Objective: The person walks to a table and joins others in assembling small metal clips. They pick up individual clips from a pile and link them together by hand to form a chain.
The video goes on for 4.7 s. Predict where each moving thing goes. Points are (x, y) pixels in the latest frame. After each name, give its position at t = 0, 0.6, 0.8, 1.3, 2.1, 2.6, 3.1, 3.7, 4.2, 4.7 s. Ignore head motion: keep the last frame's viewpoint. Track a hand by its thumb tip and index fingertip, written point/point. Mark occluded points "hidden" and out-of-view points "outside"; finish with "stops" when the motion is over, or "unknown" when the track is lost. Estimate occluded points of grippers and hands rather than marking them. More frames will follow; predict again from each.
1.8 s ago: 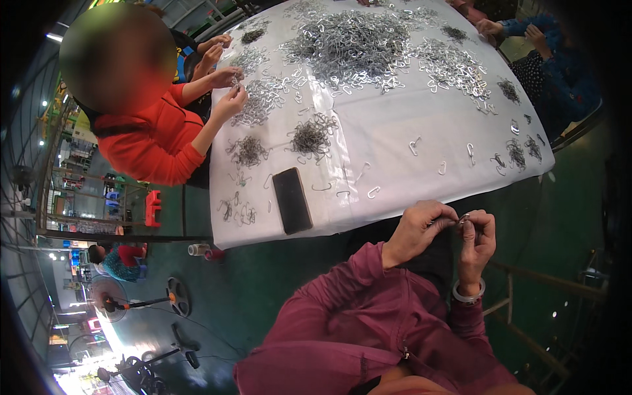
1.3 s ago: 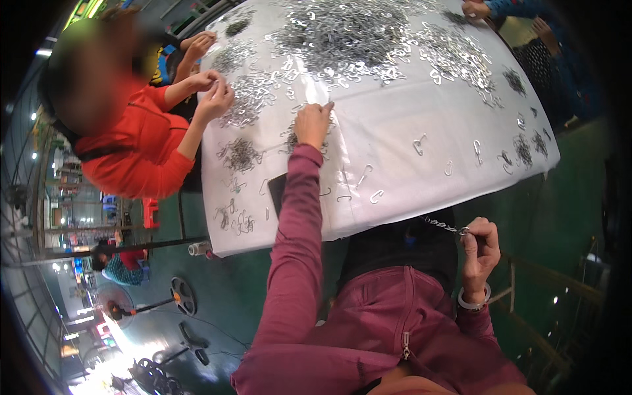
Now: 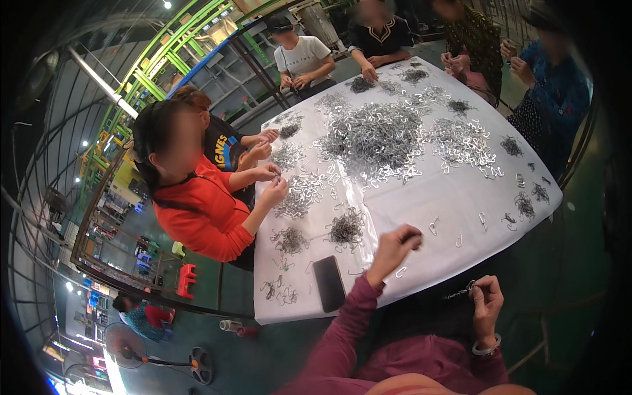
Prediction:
chain of linked metal clips and hooks: (458, 292) (466, 282) (472, 281) hidden hidden (475, 267) (441, 287) (449, 284) (495, 283) (504, 267)
left hand: (417, 239)/(418, 236) (463, 281)/(466, 274) (464, 281)/(467, 277) (458, 300)/(461, 293) (456, 291)/(460, 286) (464, 281)/(465, 273) (392, 246)/(391, 237) (359, 213)/(359, 216) (375, 205)/(374, 197) (471, 224)/(475, 224)
right hand: (475, 288)/(477, 290) (470, 287)/(471, 286) (480, 287)/(485, 270) (448, 177)/(452, 172) (478, 237)/(477, 228) (478, 274)/(490, 255) (474, 294)/(488, 279) (484, 286)/(497, 273) (506, 269)/(516, 250) (515, 252)/(527, 226)

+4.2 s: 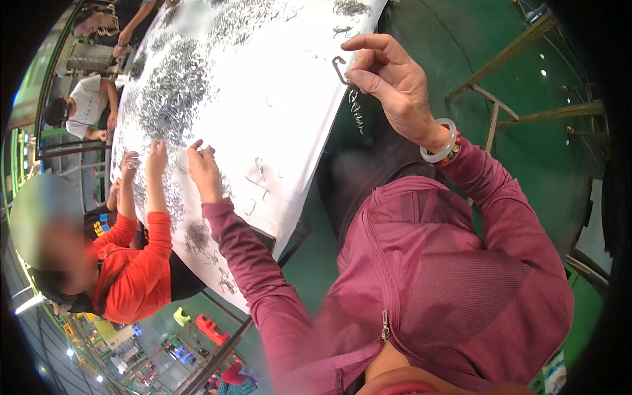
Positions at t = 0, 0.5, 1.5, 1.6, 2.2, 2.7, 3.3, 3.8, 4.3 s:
chain of linked metal clips and hooks: (354, 101) (356, 77) (355, 100) (356, 100) (397, 92) (471, 128) (591, 156) hidden (603, 175)
left hand: (206, 148)/(200, 142) (247, 80)/(255, 74) (313, 49)/(316, 45) (311, 47)/(315, 43) outside unknown
right hand: (352, 74)/(341, 45) (350, 49)/(337, 13) (348, 70)/(343, 27) (349, 70)/(345, 28) (482, 4)/outside unknown

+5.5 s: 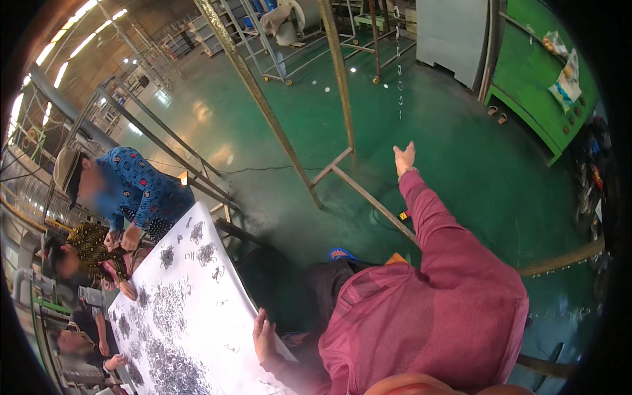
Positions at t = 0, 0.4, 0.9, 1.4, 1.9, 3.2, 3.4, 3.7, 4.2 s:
left hand: (267, 320)/(262, 311) (266, 319)/(263, 310) (267, 319)/(265, 311) (267, 317)/(266, 311) (268, 313)/(267, 307) (240, 350)/(236, 349) (242, 354)/(241, 348) (245, 360)/(243, 354) (251, 346)/(258, 342)
right hand: (396, 150)/(413, 145) (379, 128)/(386, 119) (390, 121)/(389, 126) (409, 125)/(409, 127) (405, 120)/(407, 121) (232, 333)/(229, 335) (232, 339)/(228, 341) (242, 345)/(239, 346) (243, 335)/(240, 336)

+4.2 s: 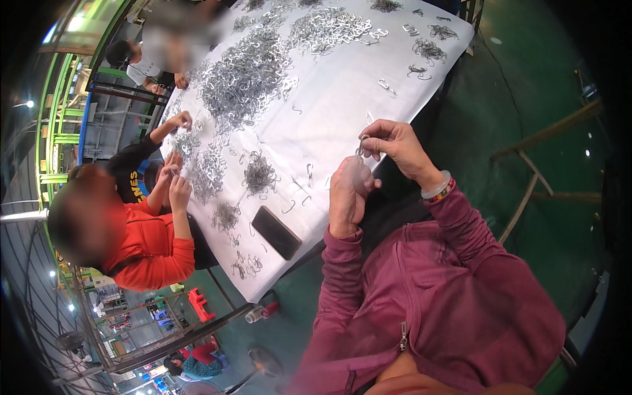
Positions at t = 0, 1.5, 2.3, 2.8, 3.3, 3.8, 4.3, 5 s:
silver clip tangled with wire hook: (360, 148) (378, 145) (353, 147) (364, 143) (378, 152) (375, 162) (382, 163) (406, 149)
left hand: (353, 157)/(362, 162) (371, 143)/(380, 157) (342, 146)/(351, 167) (357, 144)/(362, 166) (370, 154)/(377, 172) (364, 161)/(375, 178) (378, 163)/(388, 182) (394, 148)/(398, 169)
right hand: (364, 142)/(359, 138) (384, 145)/(384, 139) (362, 136)/(351, 138) (373, 130)/(363, 134) (378, 135)/(373, 138) (380, 161)/(372, 155) (392, 166)/(390, 165) (415, 143)/(413, 142)

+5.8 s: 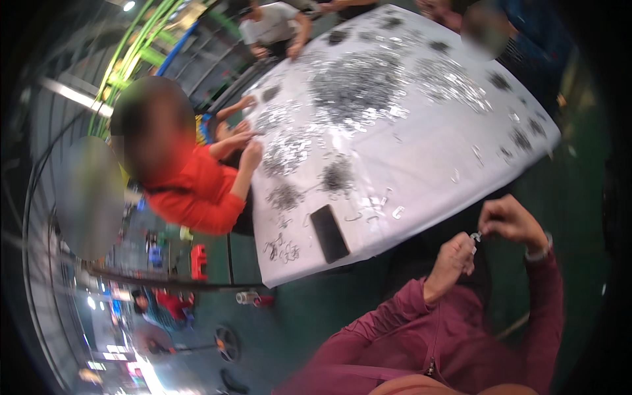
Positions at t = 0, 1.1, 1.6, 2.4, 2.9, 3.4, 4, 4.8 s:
silver clip tangled with wire hook: (475, 239) (444, 209) (433, 207) (449, 213) (456, 216) (432, 212) (418, 196) (418, 179)
left hand: (470, 235)/(467, 252) (439, 204)/(442, 216) (425, 199)/(424, 217) (441, 213)/(444, 229) (450, 218)/(454, 233) (423, 208)/(426, 227) (415, 196)/(416, 212) (415, 180)/(412, 190)
right hand: (483, 230)/(484, 230) (455, 213)/(449, 205) (442, 205)/(436, 203) (457, 202)/(453, 201) (462, 205)/(459, 204) (441, 203)/(437, 201) (442, 207)/(439, 206) (426, 182)/(421, 184)

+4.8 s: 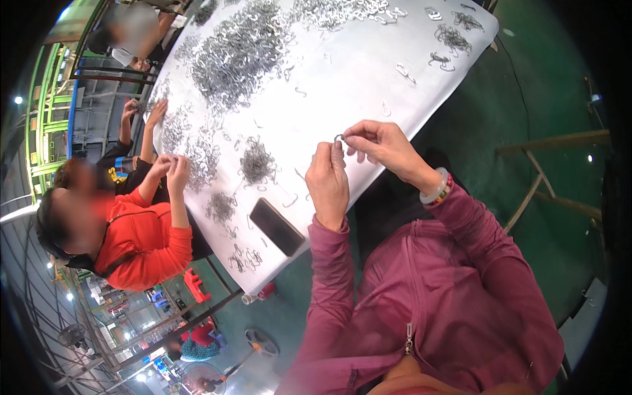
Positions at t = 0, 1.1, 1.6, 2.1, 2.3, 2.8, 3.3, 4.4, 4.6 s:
silver clip with dark wire hook: hidden (315, 163) (335, 151) (357, 159) (366, 160) (365, 156) (361, 160) (360, 136) (366, 150)
left hand: (335, 142)/(337, 153) (316, 172)/(303, 171) (326, 166)/(322, 163) (347, 167)/(342, 168) (357, 166)/(352, 169) (357, 165)/(349, 170) (351, 165)/(348, 164) (345, 150)/(343, 142) (358, 152)/(360, 150)
right hand: (350, 140)/(345, 142) (450, 139)/(444, 140) (366, 139)/(354, 135) (367, 146)/(359, 141) (376, 139)/(364, 127) (374, 138)/(373, 138) (367, 147)/(368, 149) (370, 130)/(366, 128) (375, 136)/(370, 125)

